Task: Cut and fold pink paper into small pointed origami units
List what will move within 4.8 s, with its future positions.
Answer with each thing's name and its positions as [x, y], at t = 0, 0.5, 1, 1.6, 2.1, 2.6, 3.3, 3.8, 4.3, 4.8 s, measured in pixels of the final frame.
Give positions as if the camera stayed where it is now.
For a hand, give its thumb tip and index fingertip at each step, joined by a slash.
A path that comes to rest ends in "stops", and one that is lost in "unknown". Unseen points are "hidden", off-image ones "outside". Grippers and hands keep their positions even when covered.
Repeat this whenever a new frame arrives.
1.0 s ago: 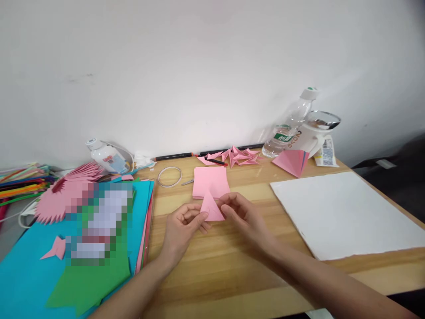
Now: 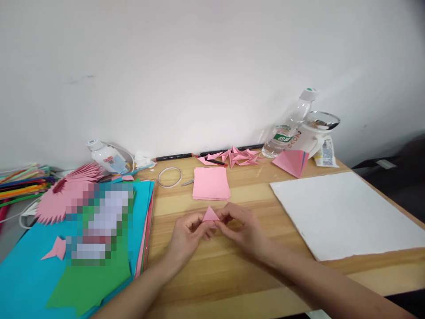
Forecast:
small folded pink paper unit: [211, 217] [207, 217] [211, 211] [207, 211] [205, 211] [206, 211] [206, 218] [204, 216] [203, 220] [204, 222]
left hand: [218, 220]/[215, 229] [217, 220]/[211, 228] [216, 216]/[215, 222] [213, 213]/[209, 221] [213, 215]/[208, 220] [213, 214]/[209, 221] [215, 219]/[213, 218] [210, 216]/[208, 210] [207, 220]/[204, 216] [208, 221]/[201, 218]
right hand: [215, 222]/[215, 225] [212, 225]/[212, 225] [214, 217]/[218, 219] [216, 213]/[214, 216] [216, 215]/[214, 214] [216, 216]/[212, 212] [214, 218]/[209, 219] [216, 216]/[216, 217] [219, 220]/[213, 219] [215, 225]/[214, 220]

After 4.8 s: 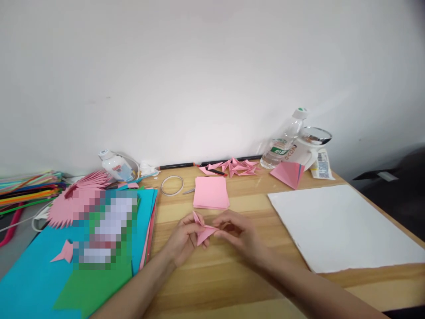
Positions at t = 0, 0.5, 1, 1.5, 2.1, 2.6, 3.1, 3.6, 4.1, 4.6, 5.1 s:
small folded pink paper unit: [204, 230] [211, 228] [219, 214] [222, 212] [224, 213] [225, 211] [225, 204] [220, 202] [224, 206] [223, 206] [221, 202]
left hand: [208, 229]/[202, 226] [212, 229]/[208, 226] [226, 214]/[220, 205] [224, 208]/[218, 214] [226, 209]/[220, 215] [228, 208]/[223, 214] [228, 198]/[226, 206] [222, 197]/[218, 205] [227, 203]/[222, 210] [226, 201]/[219, 210] [225, 199]/[219, 209]
right hand: [214, 233]/[214, 228] [217, 218]/[212, 238] [221, 210]/[221, 221] [227, 208]/[226, 218] [228, 210]/[226, 219] [227, 205]/[227, 218] [226, 196]/[229, 210] [224, 199]/[229, 213] [225, 197]/[226, 210] [225, 198]/[225, 204] [225, 198]/[229, 203]

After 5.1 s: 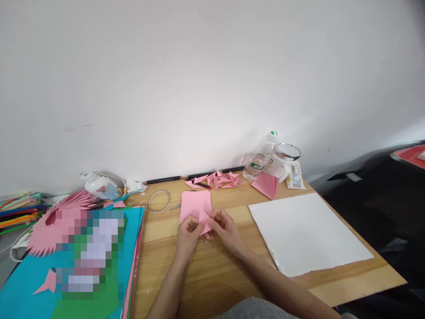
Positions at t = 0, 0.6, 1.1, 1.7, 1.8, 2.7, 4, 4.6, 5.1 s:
small folded pink paper unit: [205, 222] [207, 223] [207, 225] [209, 223] [210, 223] [210, 221] [210, 219] [212, 217] [209, 223]
right hand: [208, 219]/[212, 222] [210, 222]/[210, 222] [209, 224]/[208, 223] [209, 222]/[210, 220] [210, 222]/[210, 220] [210, 220]/[211, 219] [209, 225]/[210, 213] [210, 224]/[210, 213] [210, 222]/[212, 219]

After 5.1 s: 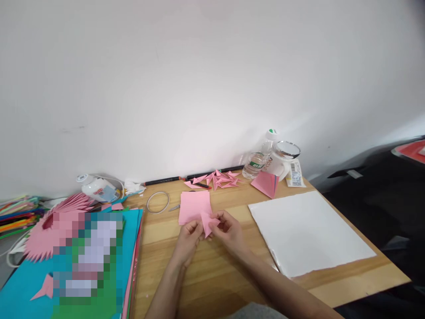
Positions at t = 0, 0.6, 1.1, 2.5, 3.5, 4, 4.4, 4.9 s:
small folded pink paper unit: [208, 224] [209, 228] [210, 229] [208, 224] [205, 225] [204, 226] [206, 223] [213, 217]
left hand: [207, 224]/[208, 231] [210, 228]/[209, 231] [211, 227]/[208, 234] [209, 226]/[208, 228] [208, 226]/[208, 227] [208, 225]/[209, 229] [207, 222]/[205, 227] [212, 224]/[207, 218]
right hand: [209, 223]/[211, 220] [208, 225]/[210, 223] [208, 226]/[211, 223] [212, 220]/[212, 216] [208, 224]/[209, 228] [207, 225]/[208, 226] [207, 227]/[205, 227] [210, 220]/[210, 218]

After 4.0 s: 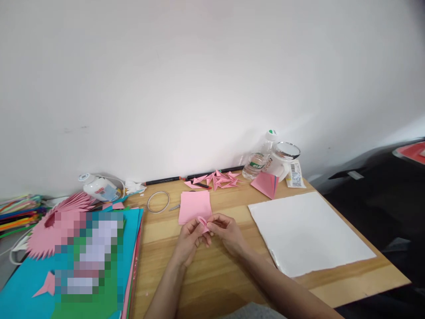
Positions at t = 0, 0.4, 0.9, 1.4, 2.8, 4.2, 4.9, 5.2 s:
small folded pink paper unit: [203, 225] [206, 223] [213, 217] [213, 217] [212, 222] [215, 220] [212, 218] [210, 221]
left hand: [208, 225]/[209, 229] [206, 221]/[205, 226] [211, 223]/[207, 218] [212, 225]/[209, 221] [210, 226]/[211, 227] [207, 224]/[208, 227] [206, 226]/[211, 224] [199, 226]/[209, 223]
right hand: [207, 225]/[207, 226] [207, 226]/[205, 227] [210, 220]/[210, 217] [212, 217]/[213, 216] [211, 223]/[211, 216] [210, 222]/[214, 219] [211, 221]/[211, 217] [213, 217]/[211, 224]

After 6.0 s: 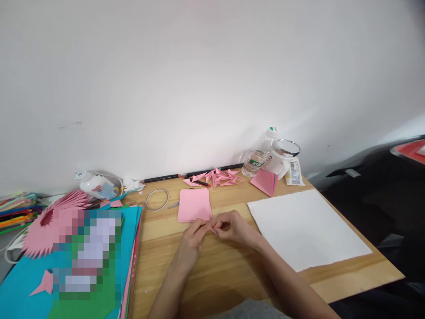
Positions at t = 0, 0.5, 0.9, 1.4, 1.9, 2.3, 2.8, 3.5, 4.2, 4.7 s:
small folded pink paper unit: [212, 228] [212, 225] [212, 223] [214, 225] [212, 220] [209, 219] [211, 219] [210, 220] stops
left hand: [203, 230]/[218, 226] [199, 225]/[210, 224] [206, 224]/[211, 226] [214, 228]/[211, 228] [211, 225]/[212, 226] [210, 224]/[212, 226] [211, 224]/[213, 226] [211, 223]/[212, 227] [212, 224]/[211, 236] [211, 226]/[210, 235]
right hand: [214, 231]/[216, 236] [212, 231]/[209, 230] [210, 223]/[209, 226] [210, 227]/[210, 228] [213, 222]/[213, 218] [214, 218]/[216, 217] [208, 223]/[209, 222] [212, 219]/[211, 220] [211, 223]/[212, 223] [216, 218]/[216, 227]

